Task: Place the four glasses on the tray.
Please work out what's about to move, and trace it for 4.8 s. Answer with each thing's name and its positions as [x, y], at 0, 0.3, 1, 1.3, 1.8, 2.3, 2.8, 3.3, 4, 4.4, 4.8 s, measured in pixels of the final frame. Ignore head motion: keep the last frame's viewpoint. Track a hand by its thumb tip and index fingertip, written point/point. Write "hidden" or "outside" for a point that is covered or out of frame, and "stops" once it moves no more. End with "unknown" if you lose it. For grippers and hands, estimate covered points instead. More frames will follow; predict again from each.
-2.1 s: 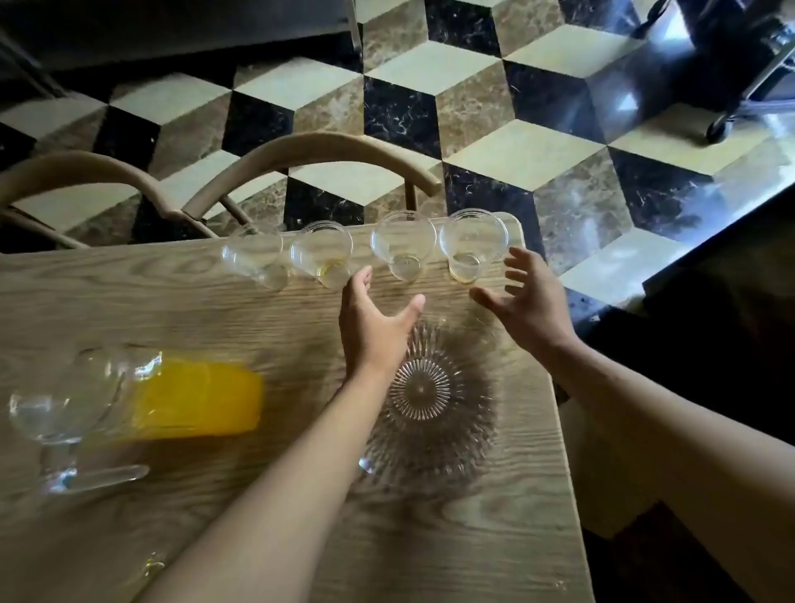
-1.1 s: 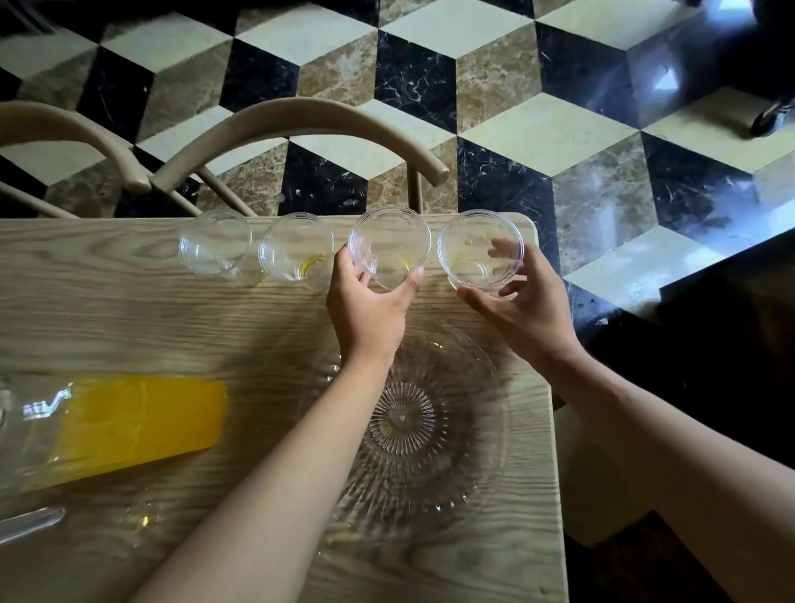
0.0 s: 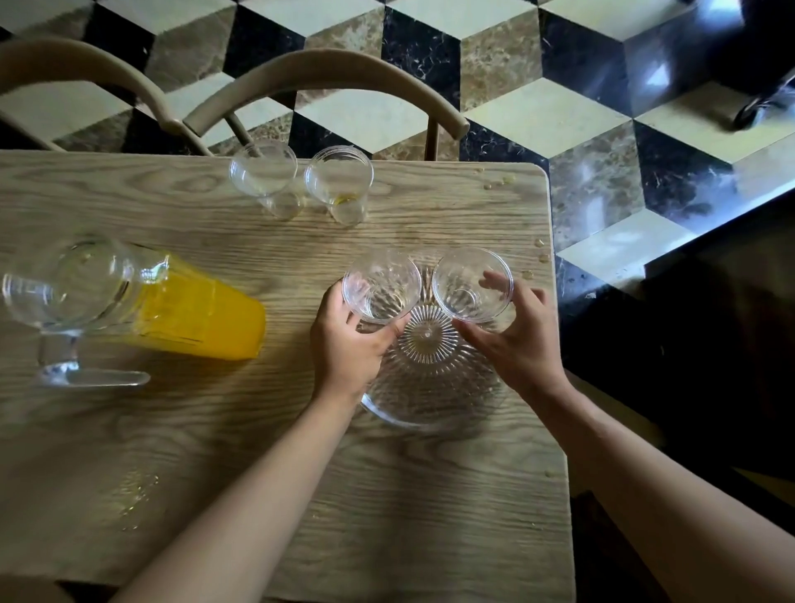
clear plastic cup: [340, 183] [340, 183] [340, 183] [340, 183] [340, 183] [340, 183] [340, 183] [337, 180] [352, 50] [469, 165] [485, 344]
clear plastic cup: [267, 177] [267, 177] [267, 177] [267, 177] [267, 177] [267, 177] [267, 177] [270, 173] outside [238, 145] [337, 350]
left hand: [408, 321]/[359, 283] [416, 321]/[368, 280] [418, 326]/[325, 251] [399, 279]/[303, 191] [233, 72]/outside [193, 221]/[166, 132] [264, 234]/[258, 170] [282, 221]/[272, 163] [199, 93]/outside [293, 254]/[236, 126] [369, 400]/[322, 314]
right hand: [456, 326]/[484, 280] [456, 325]/[485, 280] [463, 334]/[524, 245] [441, 284]/[501, 174] [356, 153]/[395, 32] [373, 231]/[385, 146] [375, 235]/[371, 170] [336, 217]/[339, 157] [346, 122]/[375, 26] [461, 273]/[484, 140] [472, 401]/[497, 319]

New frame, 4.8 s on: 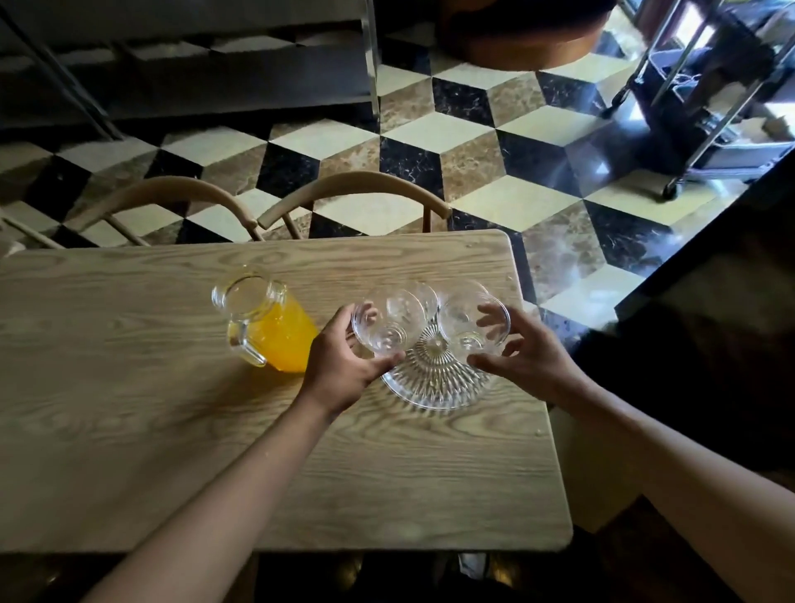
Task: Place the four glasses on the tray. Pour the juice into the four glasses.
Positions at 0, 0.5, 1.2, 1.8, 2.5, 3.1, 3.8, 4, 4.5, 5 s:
clear plastic cup: [473, 326] [474, 360] [471, 357] [472, 360] [469, 353] stops
clear plastic cup: [389, 322] [403, 362] [412, 359] stops
left hand: [407, 356]/[375, 312] [414, 399]/[388, 353] [420, 395]/[397, 353] [418, 398]/[392, 354] [410, 431]/[373, 375] [365, 483]/[306, 436] [246, 399]/[222, 375] [256, 371]/[231, 338] [275, 372]/[278, 314] [278, 363]/[281, 313]
right hand: [470, 363]/[479, 313] [469, 393]/[483, 344] [464, 390]/[479, 345] [469, 395]/[482, 352] [481, 419]/[509, 369] [423, 460]/[433, 409] [274, 365]/[279, 351] [257, 355]/[265, 348] [248, 358]/[260, 359] [248, 352]/[251, 355]

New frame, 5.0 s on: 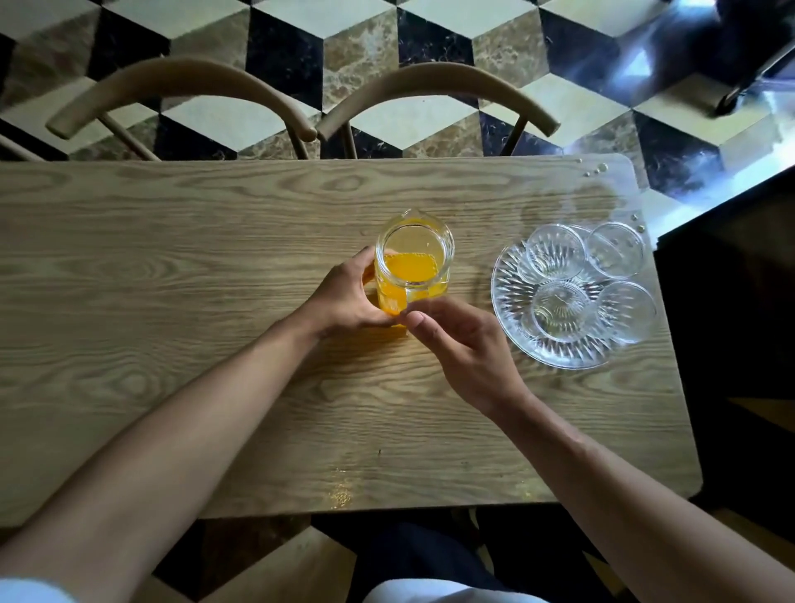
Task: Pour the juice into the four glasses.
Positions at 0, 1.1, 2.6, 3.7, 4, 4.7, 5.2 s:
glass juice pitcher: [412, 267] [689, 438] [750, 333] [724, 330] [734, 333] [750, 331] [762, 330]
left hand: [402, 318]/[393, 257] [666, 462]/[611, 421] [756, 380]/[690, 344] [751, 364]/[700, 351] [779, 358]/[709, 356] [793, 356]/[717, 351] [786, 353]/[734, 353]
right hand: [411, 318]/[406, 320] [791, 459]/[787, 493] [790, 303]/outside [740, 291]/[759, 312] [725, 291]/[747, 312] [712, 288]/[737, 308] [709, 285]/[750, 307]

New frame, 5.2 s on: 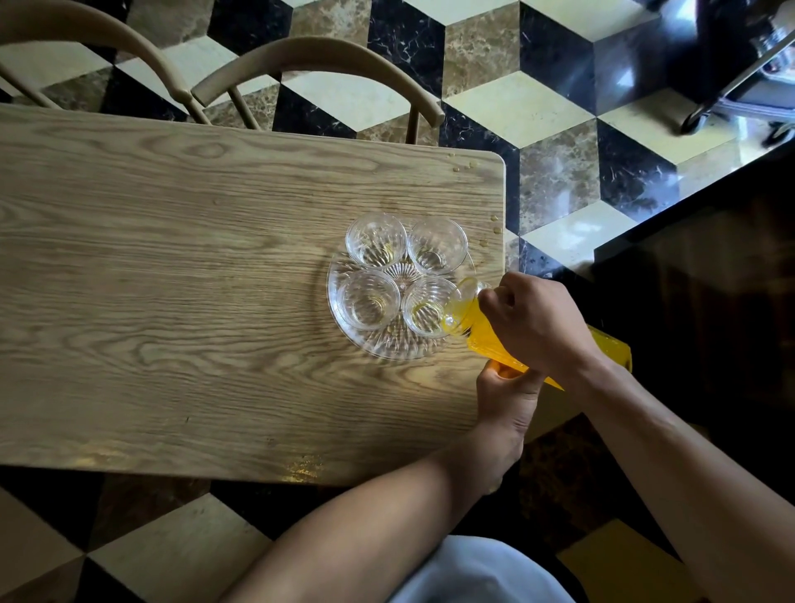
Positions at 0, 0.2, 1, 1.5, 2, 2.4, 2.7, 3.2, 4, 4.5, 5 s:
glass juice pitcher: [530, 338] [532, 337] [535, 338] [538, 335] [538, 335] [539, 335] [539, 335] [538, 336] [528, 304] [538, 263] [542, 249]
left hand: [560, 365]/[536, 361] [572, 365]/[535, 363] [565, 362]/[536, 367] [571, 354]/[543, 361] [573, 355]/[544, 362] [572, 357]/[541, 363] [574, 355]/[543, 365] [573, 353]/[536, 363] [570, 316]/[522, 332] [574, 266]/[534, 297] [569, 251]/[539, 289]
right hand: [485, 288]/[511, 313] [486, 288]/[513, 313] [483, 285]/[510, 311] [485, 280]/[513, 305] [484, 280]/[510, 305] [480, 280]/[508, 305] [479, 279]/[505, 305] [485, 278]/[509, 304] [510, 239]/[528, 268] [499, 206]/[525, 230] [483, 206]/[511, 223]

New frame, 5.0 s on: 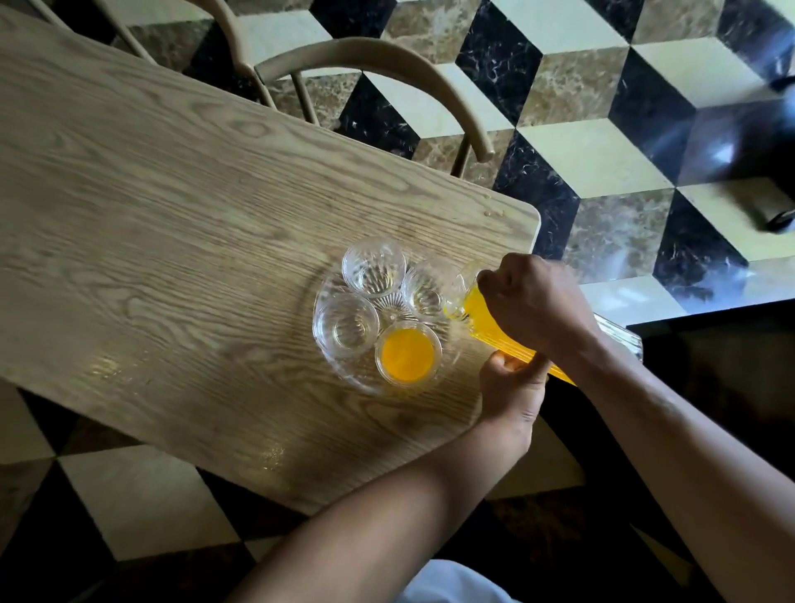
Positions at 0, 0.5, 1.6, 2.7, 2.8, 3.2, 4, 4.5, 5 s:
glass juice pitcher: [538, 329] [540, 323] [546, 322] [546, 325] [545, 326] [514, 319] [467, 295] [472, 290] [468, 288]
left hand: [567, 341]/[530, 365] [570, 340]/[534, 365] [577, 342]/[539, 360] [579, 337]/[536, 365] [579, 331]/[531, 362] [567, 327]/[517, 353] [503, 296]/[481, 331] [506, 294]/[482, 334] [504, 289]/[482, 333]
right hand: [486, 268]/[510, 295] [484, 266]/[509, 292] [486, 261]/[511, 284] [484, 259]/[509, 283] [484, 257]/[510, 283] [480, 249]/[505, 275] [418, 225]/[443, 248] [407, 226]/[431, 248] [403, 221]/[426, 243]

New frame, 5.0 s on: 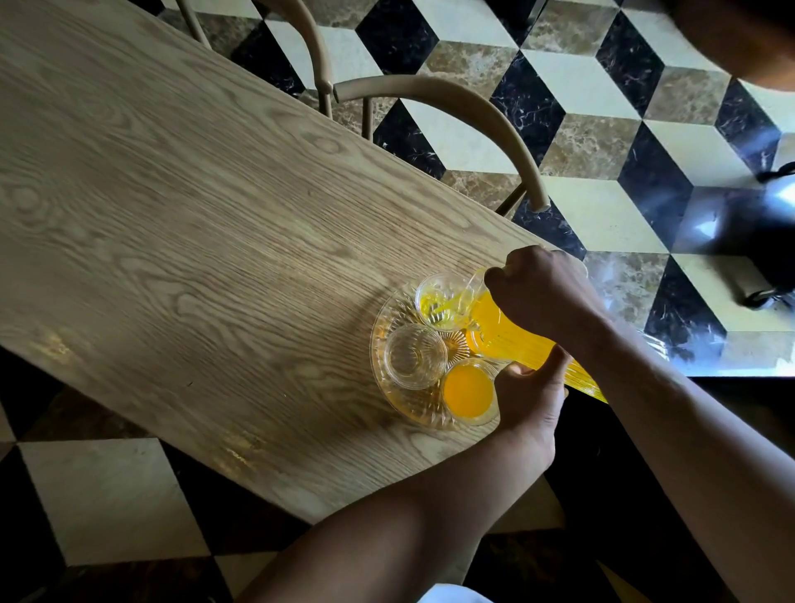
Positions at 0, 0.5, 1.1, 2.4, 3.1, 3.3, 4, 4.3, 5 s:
glass juice pitcher: [550, 337] [555, 340] [557, 342] [542, 377] [530, 405] [531, 406] [534, 400] stops
left hand: [588, 344]/[545, 379] [593, 343]/[552, 377] [594, 344]/[559, 372] [581, 390]/[534, 404] [562, 417]/[517, 432] [558, 417]/[516, 432] [543, 414]/[521, 434] [542, 412]/[525, 430] [532, 403]/[527, 424]
right hand: [500, 266]/[518, 289] [502, 267]/[520, 290] [501, 267]/[521, 288] [503, 304]/[525, 330] [469, 333]/[497, 363] [467, 332]/[490, 362] [458, 330]/[482, 354] [455, 330]/[479, 354] [440, 321]/[462, 347]

